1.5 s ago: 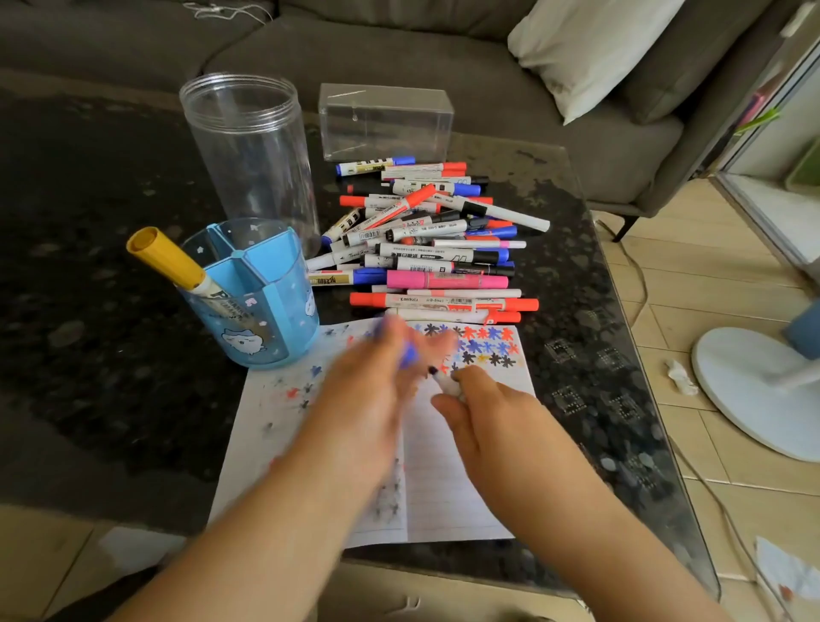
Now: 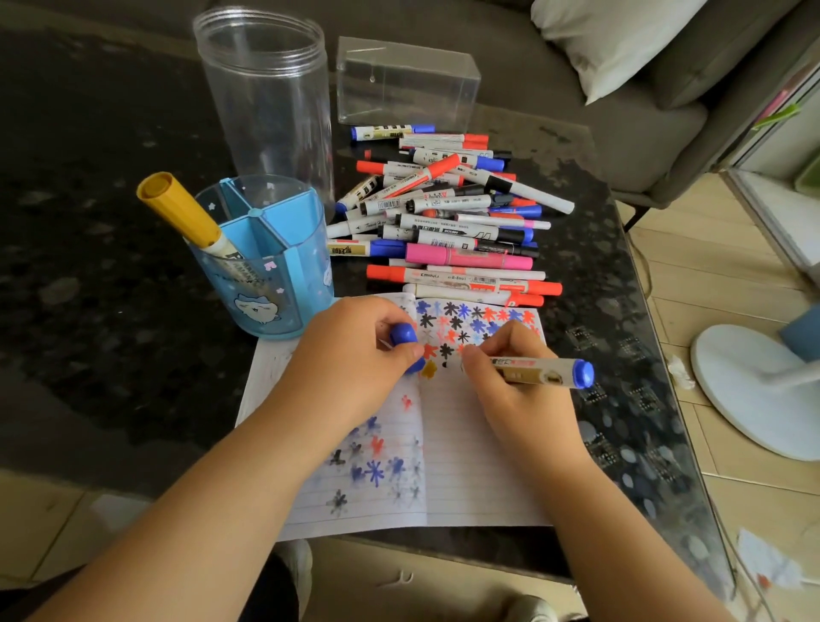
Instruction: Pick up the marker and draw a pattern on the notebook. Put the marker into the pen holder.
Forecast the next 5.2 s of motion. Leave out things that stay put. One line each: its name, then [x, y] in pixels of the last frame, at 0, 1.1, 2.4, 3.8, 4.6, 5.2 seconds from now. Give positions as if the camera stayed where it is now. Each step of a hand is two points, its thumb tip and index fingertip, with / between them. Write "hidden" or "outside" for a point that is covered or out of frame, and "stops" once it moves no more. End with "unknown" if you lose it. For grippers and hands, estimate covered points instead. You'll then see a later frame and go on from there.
blue-capped marker with gold label: [532, 372] [563, 362] [576, 386] hidden hidden hidden
left hand: [421, 342]/[422, 328] [411, 308]/[415, 299] [519, 389]/[511, 420] unknown
right hand: [464, 348]/[489, 372] [488, 330]/[500, 344] [558, 367]/[584, 391] unknown

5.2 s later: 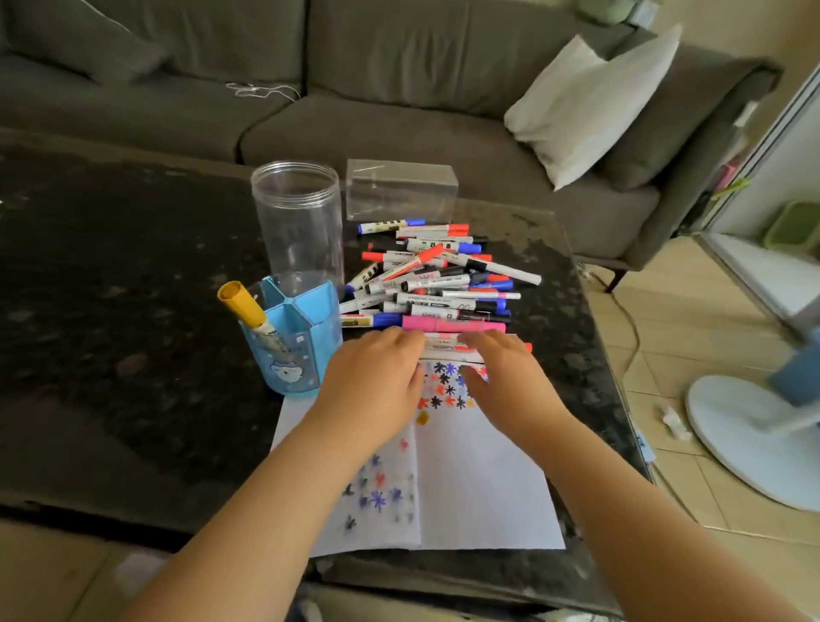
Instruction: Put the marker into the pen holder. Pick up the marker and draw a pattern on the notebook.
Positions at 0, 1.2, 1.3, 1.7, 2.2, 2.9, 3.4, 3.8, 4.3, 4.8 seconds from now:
red-capped white marker: [442, 344] [468, 412] [467, 415] [475, 406] [471, 401] [478, 439] [488, 444] [519, 401] [515, 421] [513, 424]
left hand: [426, 350]/[423, 339] [467, 404]/[469, 409] [468, 407]/[469, 415] [474, 394]/[478, 399] [465, 366]/[486, 380] [460, 361]/[489, 377] [433, 345]/[435, 347] [430, 382]/[426, 378] [420, 386]/[419, 379] [421, 387]/[418, 382]
right hand: [461, 361]/[456, 326] [462, 410]/[462, 412] [469, 415]/[460, 420] [468, 401]/[478, 432] [457, 394]/[465, 421] [461, 376]/[442, 411] [470, 400]/[455, 401] [468, 396]/[464, 381] [449, 400]/[464, 415] [448, 406]/[476, 427]

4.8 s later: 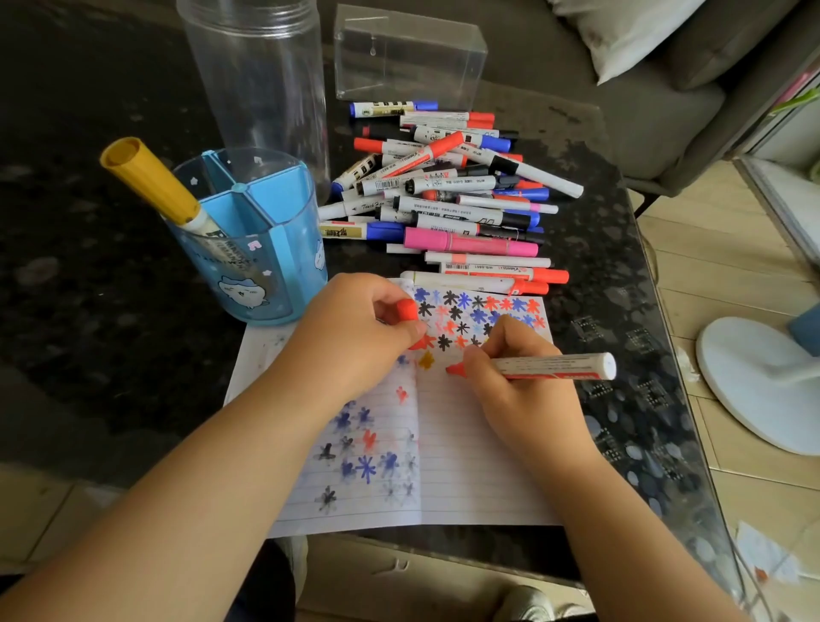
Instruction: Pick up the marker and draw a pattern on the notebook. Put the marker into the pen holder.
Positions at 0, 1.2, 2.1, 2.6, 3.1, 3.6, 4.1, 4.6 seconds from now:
red-capped white marker: [536, 368] [595, 342] [612, 344] [578, 299] hidden hidden hidden hidden
left hand: [427, 321]/[423, 314] [445, 301]/[460, 302] [516, 344]/[525, 372] [474, 276]/[467, 240] unknown
right hand: [463, 347]/[498, 377] [545, 308]/[546, 345] [547, 314]/[578, 355] [587, 276]/[561, 294] unknown

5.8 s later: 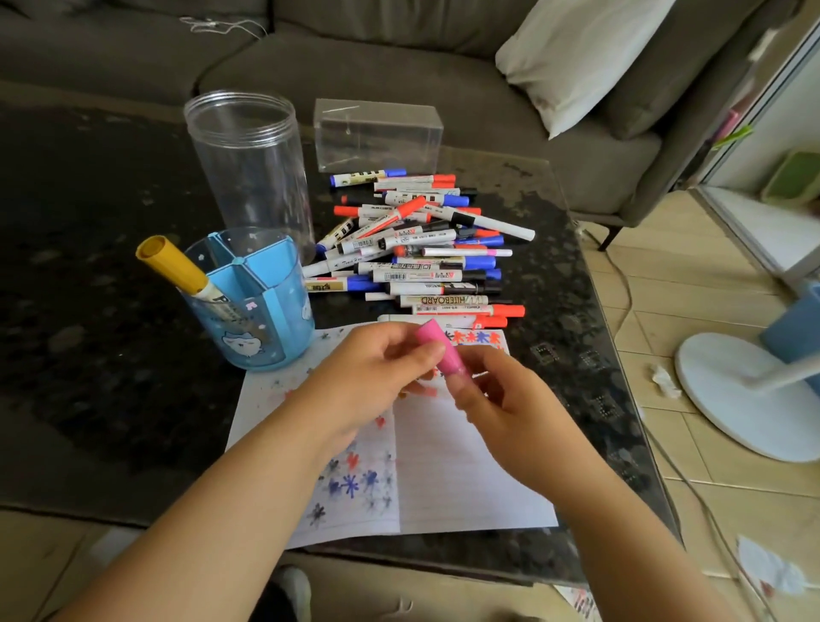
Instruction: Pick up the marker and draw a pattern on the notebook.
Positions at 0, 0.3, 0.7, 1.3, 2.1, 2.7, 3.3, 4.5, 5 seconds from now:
pink highlighter: [459, 375] [456, 406] [447, 369] [449, 364] [509, 403] [516, 375] [492, 391] [522, 365] [542, 373]
left hand: [442, 346]/[455, 352] [454, 337]/[471, 343] [436, 330]/[453, 355] [438, 325]/[457, 339] [421, 335]/[420, 324] [404, 358]/[401, 346] [406, 360]/[402, 357] [424, 349]/[438, 351] [469, 374]/[460, 401]
right hand: [444, 373]/[437, 368] [441, 361]/[426, 396] [429, 364]/[426, 388] [434, 362]/[444, 393] [490, 360]/[468, 344] [479, 341]/[449, 362] [428, 373]/[447, 394] [509, 331]/[471, 357] [524, 344]/[547, 374]

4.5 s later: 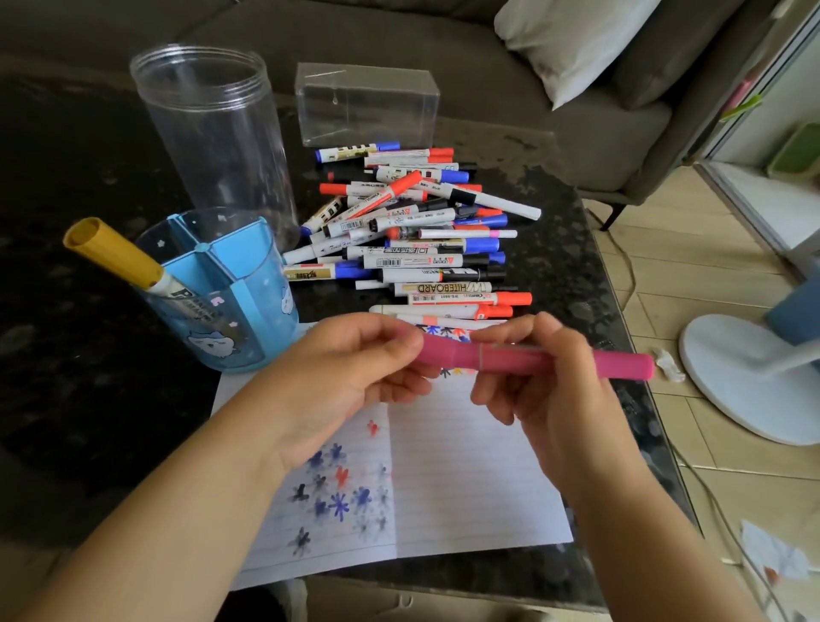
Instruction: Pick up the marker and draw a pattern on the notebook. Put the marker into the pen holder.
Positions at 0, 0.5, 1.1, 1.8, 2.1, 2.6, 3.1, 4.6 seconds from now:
pink highlighter: [532, 360] [560, 371] [524, 332] hidden outside hidden hidden hidden
thin white pen with pink band: [455, 323] [455, 323] [455, 323] [455, 323] [455, 323] [455, 323] hidden [432, 381]
left hand: [421, 348]/[437, 349] [476, 381]/[464, 409] [452, 325]/[460, 312] unknown
right hand: [521, 327]/[477, 358] [539, 342]/[567, 378] [531, 309]/[532, 353] unknown

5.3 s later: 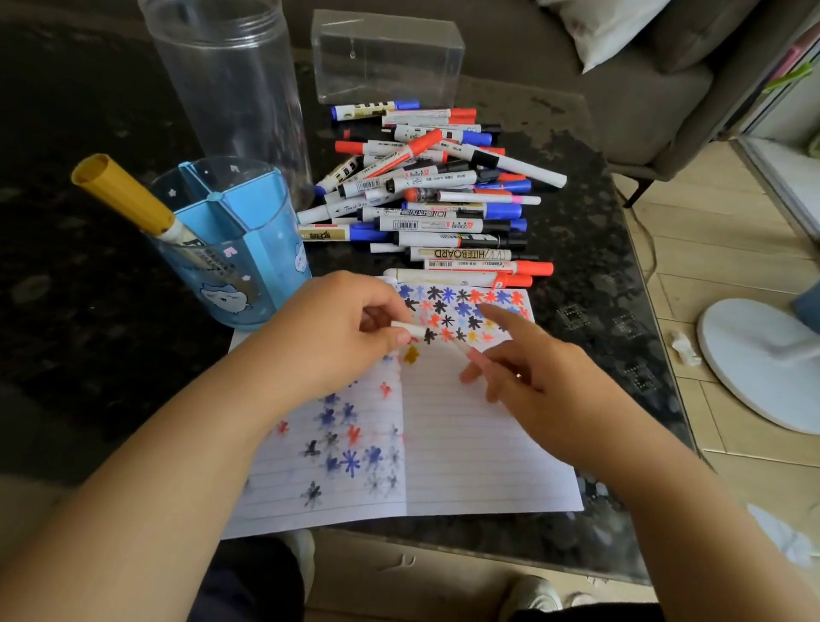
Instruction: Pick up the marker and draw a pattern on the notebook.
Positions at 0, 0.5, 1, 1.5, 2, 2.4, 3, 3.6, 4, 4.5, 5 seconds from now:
thin white pen with pink band: [502, 375] [530, 340] [503, 354] [499, 355] [502, 355] [496, 357] [549, 322] [517, 320] [517, 334] [420, 268] hidden
left hand: [415, 334]/[427, 328] [400, 340]/[409, 326] [403, 343]/[406, 336] [402, 342]/[408, 334] [402, 344]/[408, 340] [402, 344]/[408, 339] [421, 308]/[432, 304] [432, 321]/[446, 316] [433, 338]/[447, 341] [369, 271]/[379, 262] [132, 281]/[139, 260]
right hand: [476, 361]/[464, 303] [485, 340]/[466, 310] [441, 337]/[461, 354] [445, 343]/[473, 365] [441, 333]/[466, 361] [439, 337]/[464, 364] [510, 295]/[514, 320] [483, 300]/[505, 327] [480, 311]/[510, 346] [510, 276]/[523, 256] [216, 209]/[202, 222]

